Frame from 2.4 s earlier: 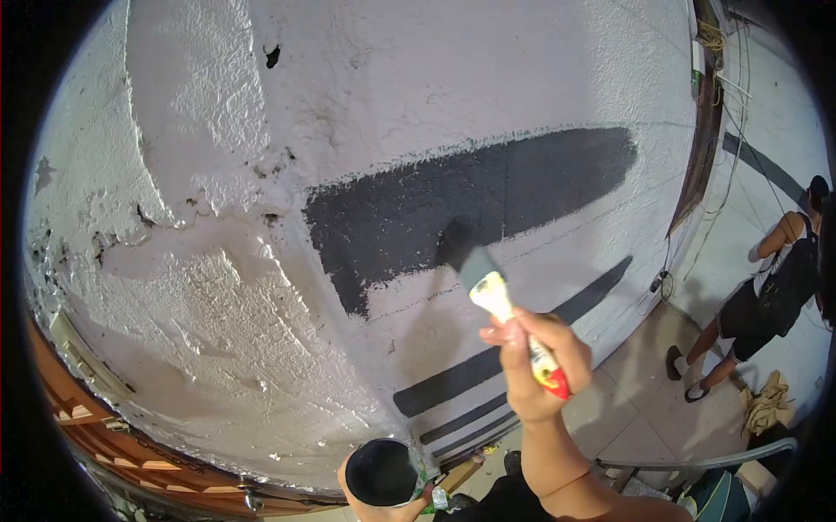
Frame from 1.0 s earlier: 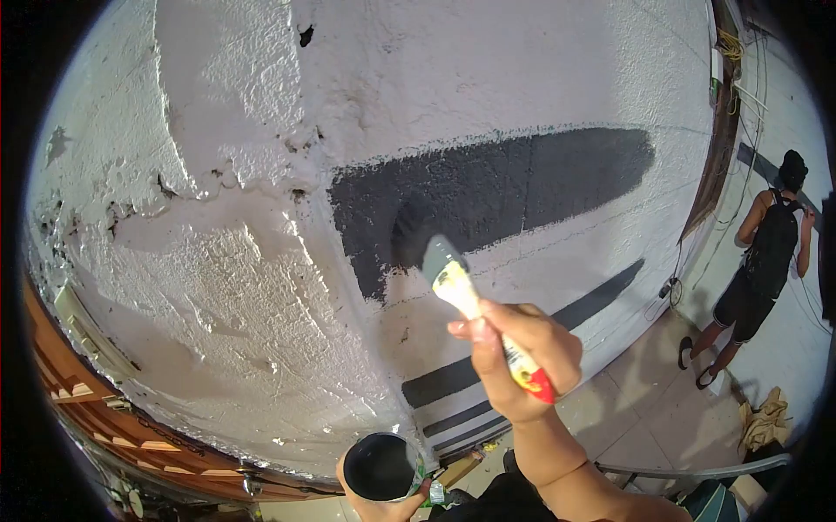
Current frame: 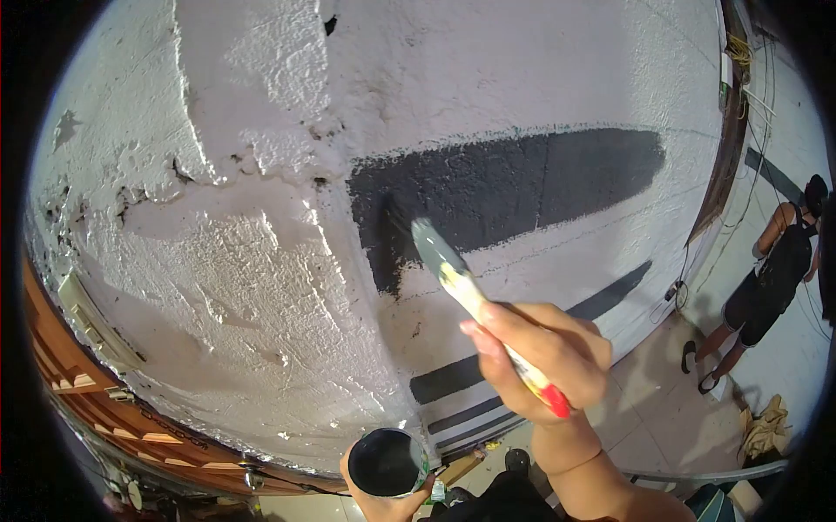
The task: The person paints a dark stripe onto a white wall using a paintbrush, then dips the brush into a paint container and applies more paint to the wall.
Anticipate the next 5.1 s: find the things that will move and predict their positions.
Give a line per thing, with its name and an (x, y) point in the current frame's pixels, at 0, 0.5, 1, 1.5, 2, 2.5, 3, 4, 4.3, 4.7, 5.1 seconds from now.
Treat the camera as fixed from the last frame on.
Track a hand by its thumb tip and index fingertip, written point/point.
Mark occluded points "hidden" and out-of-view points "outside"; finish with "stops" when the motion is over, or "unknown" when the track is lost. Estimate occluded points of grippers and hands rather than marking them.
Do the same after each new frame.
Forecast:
paintbrush with red-tipped handle: (465, 292) (458, 310) (503, 306) (459, 336) (580, 288) (492, 326) (525, 313) (541, 309) (564, 302) (498, 331) (562, 301)
left hand: (431, 483)/(364, 443) (431, 480)/(361, 442) (432, 482)/(365, 446) (431, 486)/(365, 451) (432, 487)/(368, 453) (436, 484)/(371, 449) (439, 485)/(381, 452) (440, 482)/(389, 451) (444, 480)/(394, 449) stops
right hand: (484, 323)/(484, 305) (465, 336)/(466, 317) (513, 334)/(521, 316) (477, 363)/(484, 348) (603, 309)/(597, 297) (508, 351)/(515, 334) (539, 341)/(543, 325) (559, 334)/(558, 320) (581, 323)/(580, 312) (523, 355)/(522, 341) (582, 322)/(580, 311)

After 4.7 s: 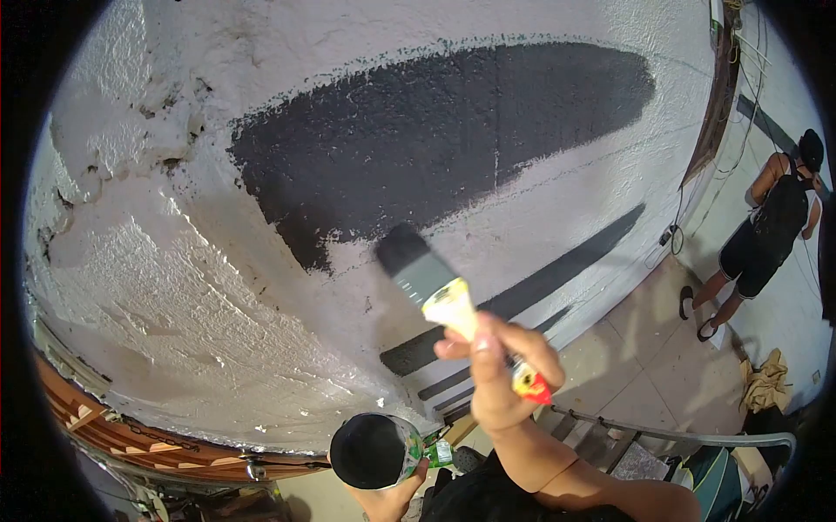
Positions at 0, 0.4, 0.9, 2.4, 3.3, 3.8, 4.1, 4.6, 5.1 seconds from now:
paintbrush with red-tipped handle: (453, 307) (537, 262) (519, 269) (441, 311) (559, 249) (566, 230) (559, 245) (572, 225) (559, 223)
green-labelled paint container: (375, 452) (379, 450) (378, 452) hidden (378, 448) (384, 446) (388, 444) stops
right hand: (487, 337)/(486, 317) (564, 288)/(561, 273) (546, 295)/(543, 280) (471, 339)/(474, 313) (575, 284)/(578, 267) (570, 271)/(583, 247) (567, 274)/(574, 250) (579, 264)/(587, 236) (576, 257)/(581, 232)

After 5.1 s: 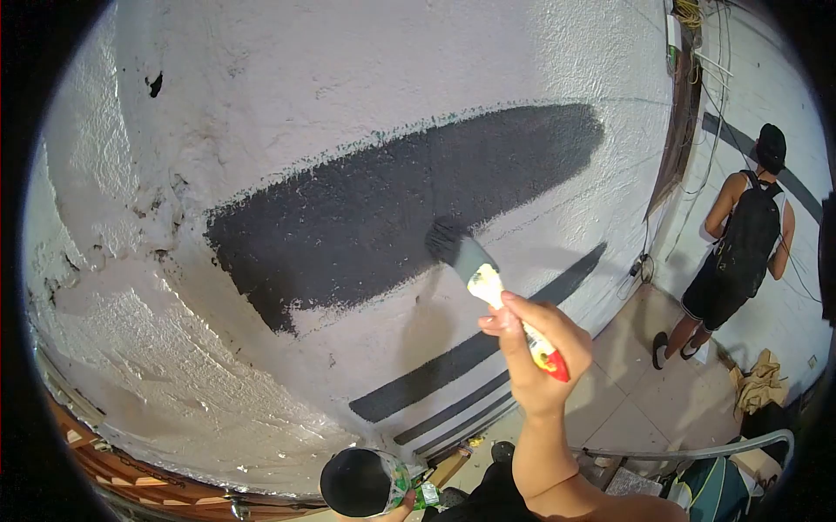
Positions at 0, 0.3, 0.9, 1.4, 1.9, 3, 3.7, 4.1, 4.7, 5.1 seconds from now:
paintbrush with red-tipped handle: (490, 287) (498, 283) (481, 301) (377, 363) (387, 361) (406, 352) (393, 341) (343, 355) (347, 366) (339, 364)
green-labelled paint container: (364, 483) (364, 483) (364, 484) (356, 490) (350, 492) (342, 494) stops
left hand: (408, 496)/(345, 470) (407, 497)/(345, 471) (407, 497)/(347, 469) (403, 505)/(344, 477) (395, 505)/(332, 479) (388, 509)/(330, 480) (383, 508)/(327, 479) (382, 507)/(325, 477) (383, 509)/(335, 483) (380, 508)/(325, 481)
right hand: (508, 316)/(510, 294) (515, 316)/(520, 293) (493, 333)/(494, 309) (404, 395)/(403, 373) (417, 381)/(415, 365) (434, 377)/(433, 357) (415, 371)/(414, 341) (369, 388)/(358, 360) (375, 388)/(359, 362) (368, 384)/(350, 358)

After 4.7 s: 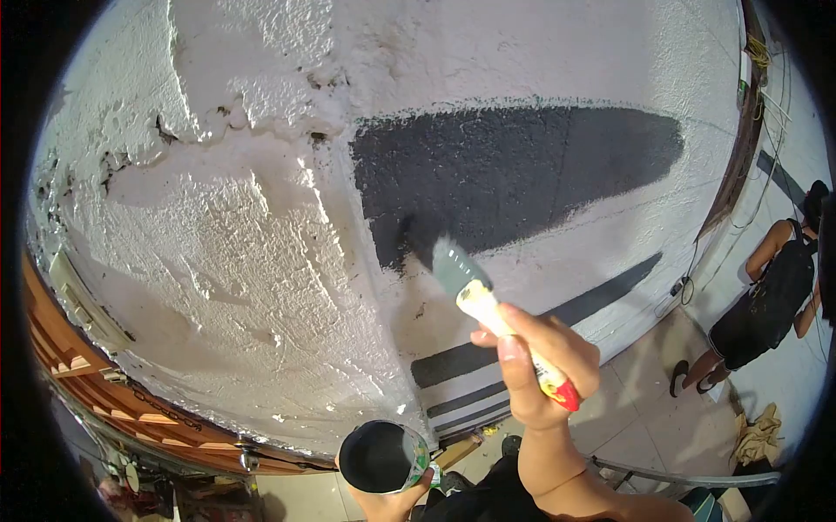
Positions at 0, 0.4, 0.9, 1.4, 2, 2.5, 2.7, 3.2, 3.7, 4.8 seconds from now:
paintbrush with red-tipped handle: (482, 305) (477, 301) (479, 307) (465, 313) (513, 336) (496, 326) (508, 313) (470, 331) (553, 298) (585, 281)
right hand: (501, 332)/(505, 299) (498, 326)/(499, 293) (501, 337)/(506, 309) (488, 342)/(482, 314) (546, 356)/(534, 331) (524, 347)/(518, 324) (534, 334)/(526, 313) (482, 367)/(487, 337) (568, 327)/(570, 304) (599, 301)/(600, 287)

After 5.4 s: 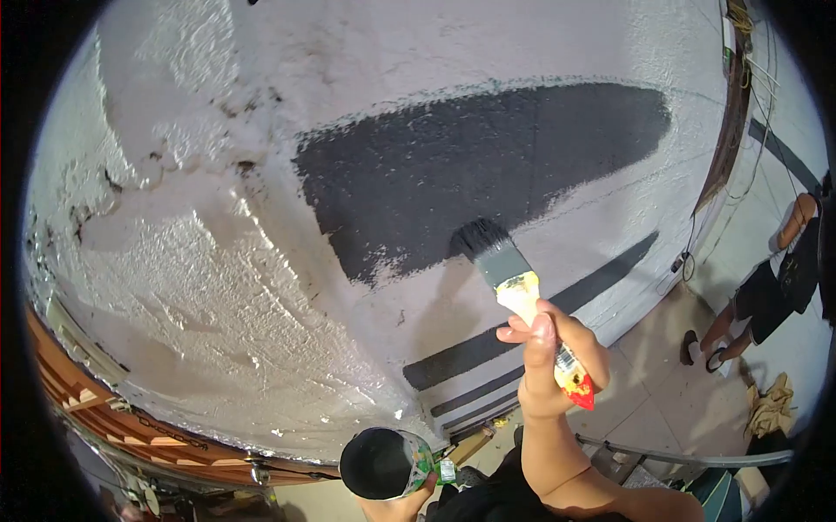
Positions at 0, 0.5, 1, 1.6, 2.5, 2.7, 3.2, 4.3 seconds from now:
paintbrush with red-tipped handle: (521, 298) (411, 353) (466, 312) (441, 322) (428, 335) (450, 318) (419, 320) (421, 310)
left hand: (431, 479)/(384, 452) (419, 477)/(374, 450) (417, 481)/(372, 449) (418, 480)/(362, 448) (422, 477)/(367, 443) (421, 477)/(367, 443) (424, 482)/(376, 451) (421, 478)/(362, 447)
right hand: (530, 326)/(534, 303) (433, 375)/(433, 357) (484, 345)/(488, 320) (454, 352)/(461, 326) (454, 354)/(448, 334) (462, 350)/(459, 329) (442, 348)/(437, 323) (449, 335)/(443, 307)

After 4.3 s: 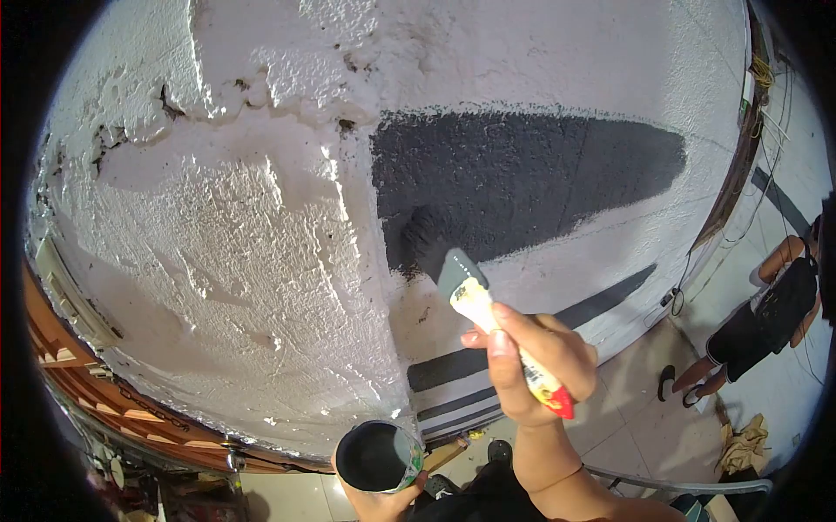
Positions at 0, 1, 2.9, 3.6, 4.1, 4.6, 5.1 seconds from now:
paintbrush with red-tipped handle: (475, 304) (489, 325) (644, 253) (603, 259) (636, 243) (680, 210) (604, 232)
green-labelled paint container: (379, 458) (377, 458) hidden hidden hidden (474, 411) (457, 423)
right hand: (496, 331)/(501, 303) (513, 346)/(516, 323) (644, 280)/(654, 266) (611, 287)/(620, 270) (647, 269)/(650, 254) (686, 236)/(689, 222) (622, 263)/(636, 240)

